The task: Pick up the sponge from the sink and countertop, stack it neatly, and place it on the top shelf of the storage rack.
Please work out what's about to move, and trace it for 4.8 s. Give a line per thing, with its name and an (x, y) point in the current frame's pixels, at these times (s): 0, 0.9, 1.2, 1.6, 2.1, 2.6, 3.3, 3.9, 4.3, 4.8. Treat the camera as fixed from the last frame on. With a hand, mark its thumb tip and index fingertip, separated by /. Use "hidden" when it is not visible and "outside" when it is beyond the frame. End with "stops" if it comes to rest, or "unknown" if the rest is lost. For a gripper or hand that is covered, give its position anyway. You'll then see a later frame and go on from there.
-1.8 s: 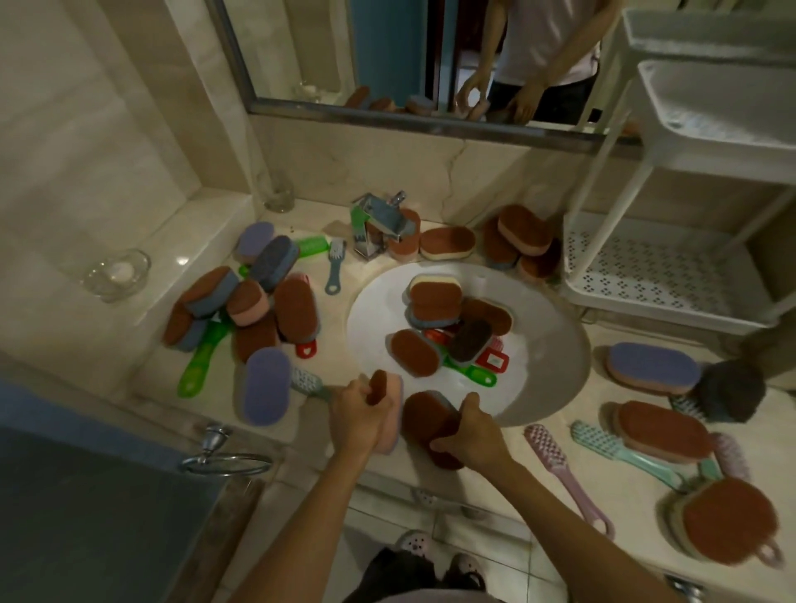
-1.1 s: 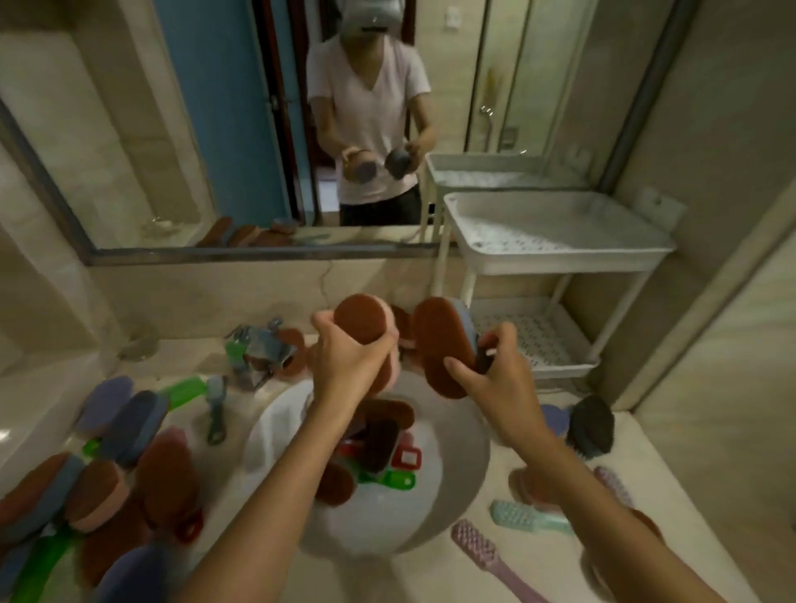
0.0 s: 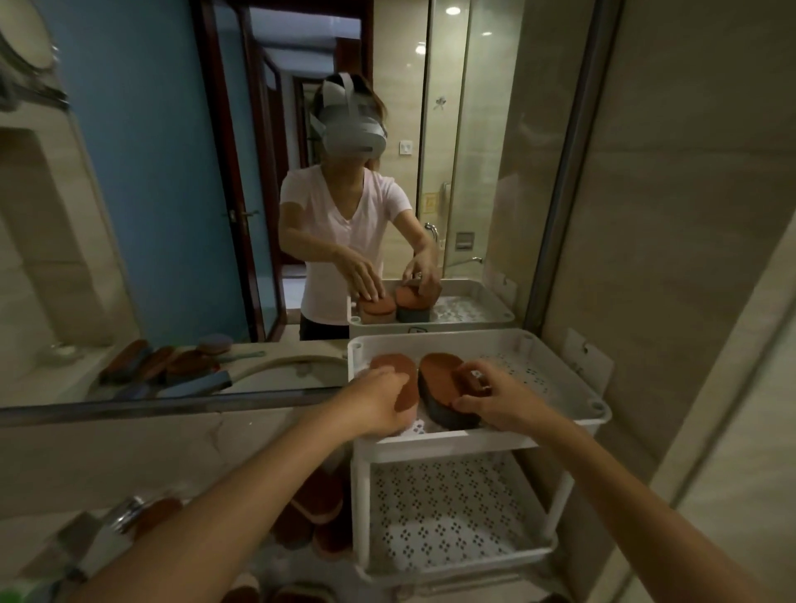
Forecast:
pink sponge with brown top: (396, 388) (385, 361) (383, 368) stops
blue sponge with brown top: (448, 389) (430, 365) (427, 359) stops
pink sponge with brown top: outside outside outside outside outside outside outside (494, 433) (497, 384) (499, 392)
yellow sponge with brown top: outside outside outside outside outside outside outside (576, 426) (552, 356) (546, 372)
left hand: (416, 406)/(411, 377) (395, 386)/(396, 349) (408, 376)/(390, 337) (410, 478)/(408, 441) outside outside outside (488, 396)/(462, 357) (490, 356)/(474, 344) (493, 388)/(503, 370)
right hand: (449, 397)/(452, 366) (429, 370)/(427, 349) (435, 366)/(434, 344) (494, 537)/(480, 486) outside outside outside (552, 460)/(592, 422) (533, 371)/(562, 337) (531, 382)/(554, 357)

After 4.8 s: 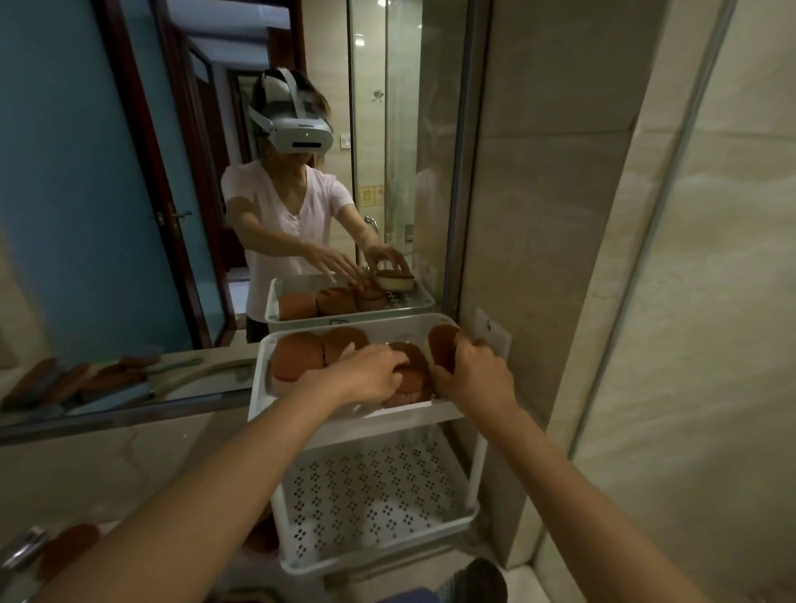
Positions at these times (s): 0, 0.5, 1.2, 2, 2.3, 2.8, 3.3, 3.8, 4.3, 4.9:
pink sponge with brown top: (404, 374) (399, 367) (393, 354) (394, 351) stops
yellow sponge with brown top: (446, 351) (440, 360) (428, 339) (427, 338) (427, 339) (428, 337) (429, 339) (434, 334) stops
pink sponge with purple and brown faces: (410, 597) (410, 597) (410, 597) (410, 597) (410, 597) (410, 597) (410, 597) (410, 597) outside outside
left hand: (398, 371)/(411, 353) (403, 386)/(402, 348) (382, 360)/(395, 332) (394, 375)/(394, 333) (353, 393)/(360, 339) (314, 390)/(344, 338) (331, 381)/(343, 333) (355, 433)/(365, 424) outside outside
right hand: (432, 361)/(456, 336) (436, 375)/(439, 365) (425, 355)/(425, 331) (425, 367)/(419, 329) (426, 369)/(416, 328) (408, 375)/(402, 336) (402, 373)/(404, 336) (403, 467)/(394, 430) outside/(393, 590) outside

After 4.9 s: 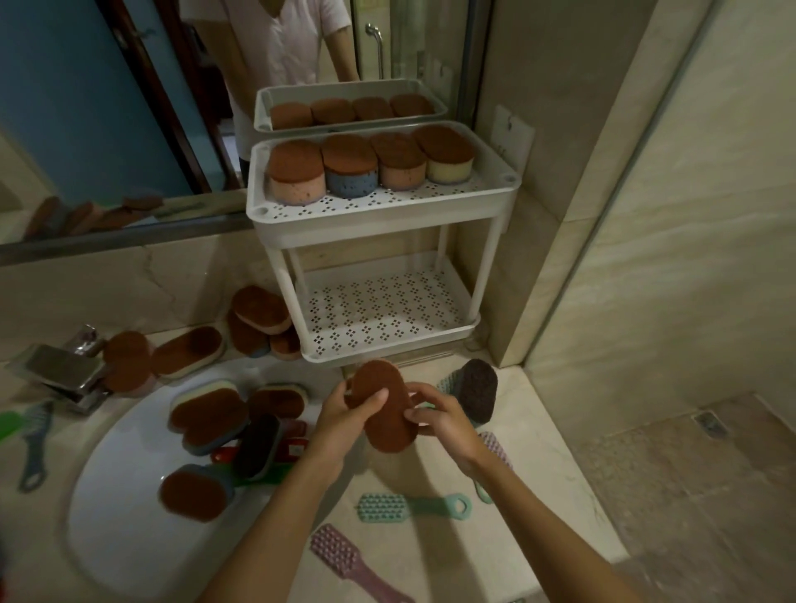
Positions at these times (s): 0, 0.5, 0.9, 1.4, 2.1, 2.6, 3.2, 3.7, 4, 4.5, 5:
pink sponge with purple and brown faces: (383, 405) (357, 397) (367, 396) (375, 220) (340, 180) (353, 199) stops
blue sponge with dark and brown faces: (474, 390) (480, 375) (495, 372) (468, 206) (434, 168) (422, 186) (417, 190) (457, 177) (454, 170) stops
left hand: (386, 391)/(373, 379) (361, 372)/(347, 360) (373, 371)/(360, 358) (388, 196)/(349, 151) (349, 142)/(357, 144) (362, 184)/(360, 175) (347, 159)/(357, 162) (316, 170)/(323, 163) (181, 257)/(198, 244) outside outside
right hand: (404, 413)/(393, 393) (455, 392)/(468, 356) (481, 386)/(493, 358) (474, 243)/(476, 220) (460, 131)/(421, 119) (426, 175)/(409, 162) (425, 176)/(409, 170) (408, 190)/(386, 179) (256, 287)/(233, 262) outside outside

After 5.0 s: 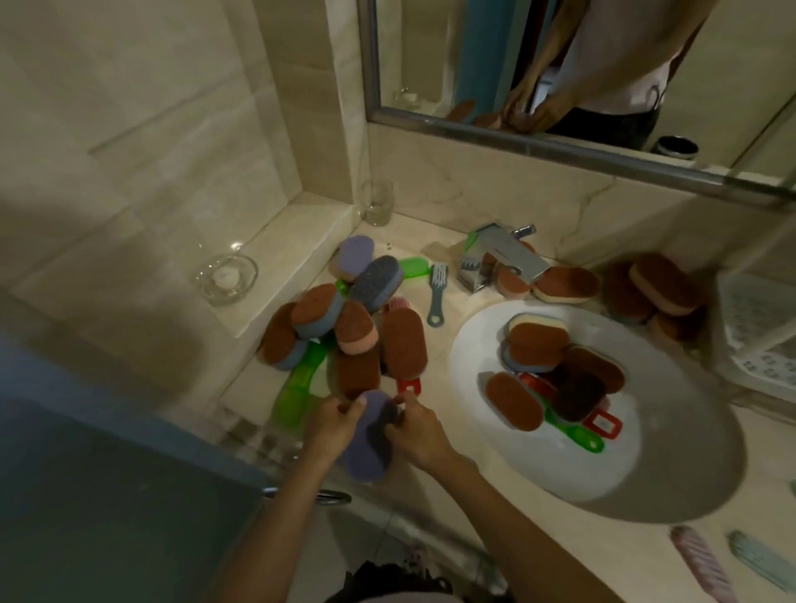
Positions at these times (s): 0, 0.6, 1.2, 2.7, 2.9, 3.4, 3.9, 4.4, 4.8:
pink sponge with purple and brown faces: (368, 434) (454, 375) (480, 375) outside outside outside outside outside outside
blue sponge with brown top: (403, 343) (403, 338) (413, 347) outside outside outside outside outside outside
left hand: (362, 391)/(360, 418) (404, 350)/(419, 345) (417, 348)/(400, 298) outside outside outside outside outside outside
right hand: (381, 420)/(389, 401) (442, 375)/(445, 359) (480, 367)/(490, 356) outside outside outside outside outside outside

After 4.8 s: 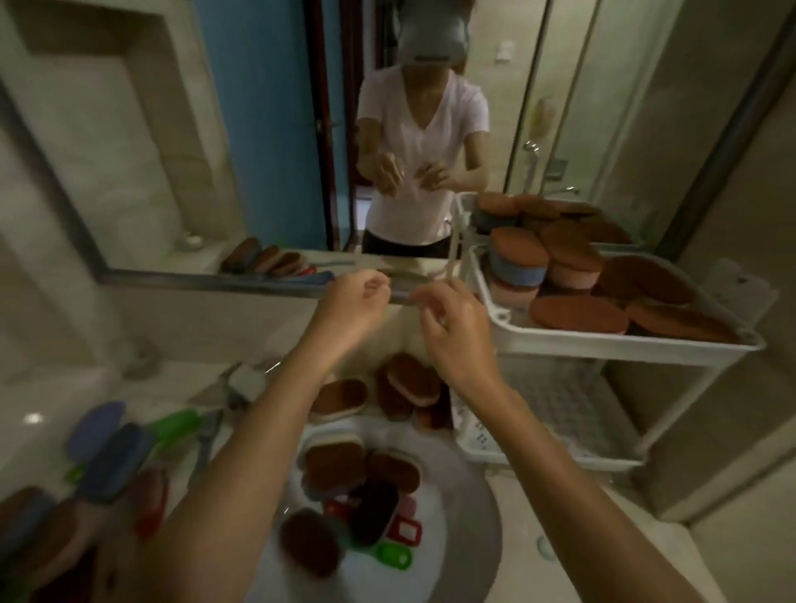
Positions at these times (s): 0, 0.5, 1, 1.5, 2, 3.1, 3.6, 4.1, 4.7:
blue sponge with brown top: (19, 520) (19, 520) (27, 529) (45, 478) (286, 314) (560, 214) (568, 215) (665, 202) (660, 257)
pink sponge with brown top: (60, 543) (60, 543) (61, 540) (85, 494) (317, 314) (625, 255) (629, 257) (611, 259) (611, 259)
left hand: (384, 281)/(391, 280) (45, 570)/(61, 577) outside outside (261, 341)/(241, 325) (564, 217)/(558, 209) (573, 217)/(563, 212) (643, 201)/(641, 208) (621, 267)/(614, 245)
right hand: (428, 307)/(411, 296) (123, 564)/(121, 564) (43, 532)/(67, 540) (55, 503)/(91, 482) (325, 345)/(339, 308) (633, 252)/(631, 255) (614, 251)/(589, 245) (669, 218)/(688, 206) (649, 266)/(641, 242)

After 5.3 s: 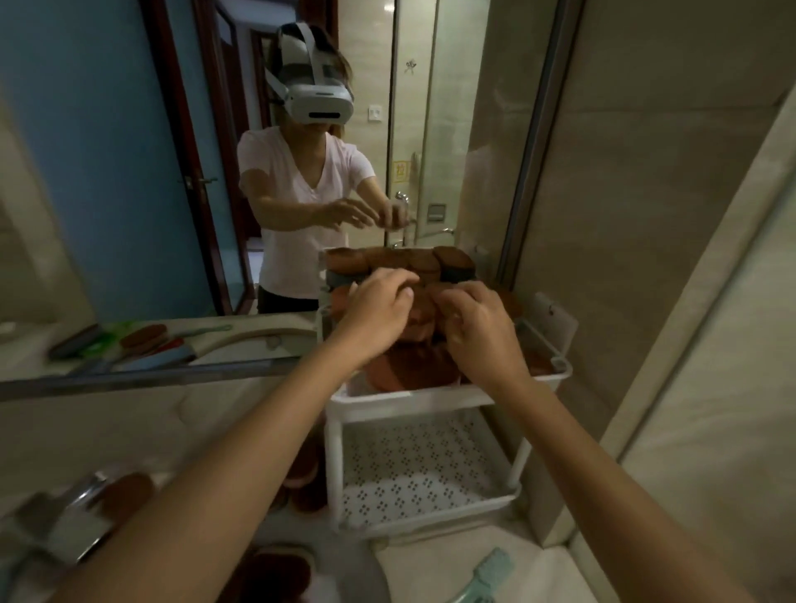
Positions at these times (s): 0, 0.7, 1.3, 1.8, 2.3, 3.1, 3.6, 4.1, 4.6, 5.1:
blue sponge with brown top: outside outside outside outside (23, 474) (423, 334) (428, 341) (429, 351) (428, 351) (409, 362)
pink sponge with brown top: outside outside outside outside (84, 516) (500, 337) (498, 347) (500, 347) (504, 350) (503, 365)
left hand: (408, 278)/(419, 268) outside outside outside outside (415, 349)/(400, 291) (415, 350)/(407, 297) (412, 361)/(420, 316) (411, 361)/(424, 319) (259, 434)/(276, 399)
right hand: (455, 317)/(440, 295) outside outside outside (62, 564)/(124, 455) (487, 353)/(484, 304) (493, 354)/(475, 316) (502, 353)/(472, 315) (503, 356)/(474, 310) (339, 496)/(316, 446)

